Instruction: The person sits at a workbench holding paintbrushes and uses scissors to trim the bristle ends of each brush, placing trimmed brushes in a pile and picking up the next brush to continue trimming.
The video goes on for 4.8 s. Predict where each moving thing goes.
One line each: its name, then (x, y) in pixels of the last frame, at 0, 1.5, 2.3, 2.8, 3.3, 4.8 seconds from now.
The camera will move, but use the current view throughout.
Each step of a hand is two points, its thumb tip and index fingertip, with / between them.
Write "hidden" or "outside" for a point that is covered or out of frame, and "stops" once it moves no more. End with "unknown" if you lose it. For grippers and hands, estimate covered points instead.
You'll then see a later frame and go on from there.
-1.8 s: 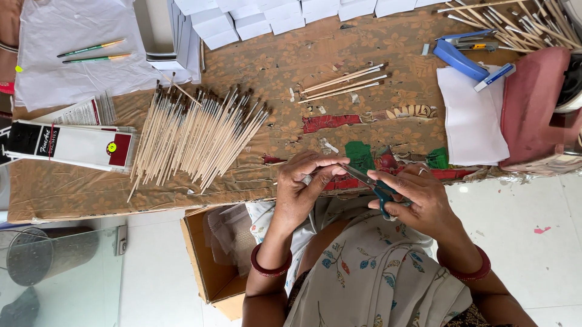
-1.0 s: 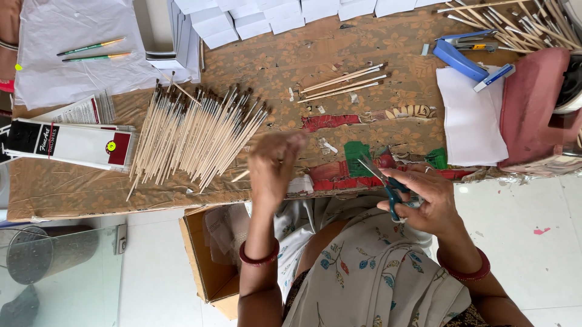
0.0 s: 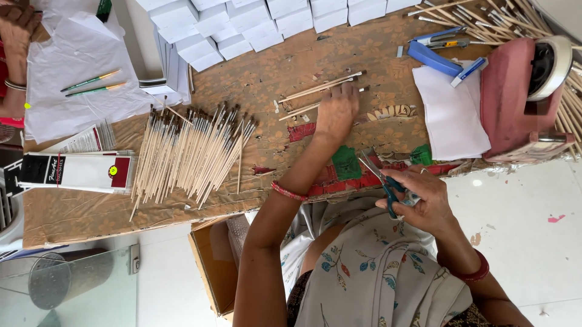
teal-handled scissors: (386, 183) (369, 192) (369, 194) (373, 188) (368, 194) (377, 196)
wooden paintbrush: (326, 102) (310, 175) (314, 180) (242, 158) hidden hidden
wooden paintbrush: (322, 104) (305, 173) (307, 181) (248, 162) (306, 176) hidden
left hand: (344, 102)/(347, 90) (322, 173)/(330, 165) (334, 181)/(338, 174) (270, 143)/(267, 130) (317, 173)/(328, 164) (341, 129)/(347, 100)
right hand: (381, 207)/(384, 170) (373, 212)/(367, 177) (372, 214)/(367, 179) (374, 212)/(373, 178) (375, 211)/(367, 179) (376, 220)/(376, 184)

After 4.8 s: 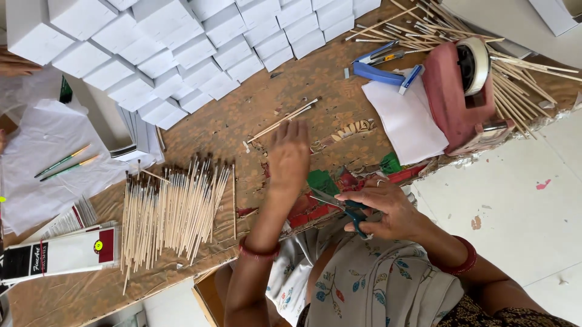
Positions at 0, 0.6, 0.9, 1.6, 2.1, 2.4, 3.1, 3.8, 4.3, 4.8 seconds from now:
teal-handled scissors: (346, 207) (361, 192) (362, 191) (352, 197) (337, 206) (338, 207) (341, 202) (339, 209) stops
wooden paintbrush: (281, 123) (275, 126) (269, 149) (264, 185) (278, 205) (276, 209) (235, 220) (200, 219) stops
wooden paintbrush: (285, 119) (276, 122) (264, 146) (254, 187) (270, 206) (271, 211) (239, 212) (270, 205) (277, 209) (278, 215)
left hand: (302, 149)/(301, 122) (298, 112)/(297, 104) (269, 135)/(271, 120) (269, 176)/(276, 166) (290, 196)/(298, 185) (294, 198)/(302, 189) (262, 187)/(269, 181) (278, 201)/(284, 186) (294, 202)/(301, 192) (299, 208)/(303, 197)
right hand: (351, 230)/(341, 196) (367, 214)/(359, 182) (367, 212)/(356, 180) (356, 215)/(348, 183) (348, 221)/(330, 192) (349, 220)/(332, 192) (349, 217)/(333, 190) (349, 223)/(333, 193) stops

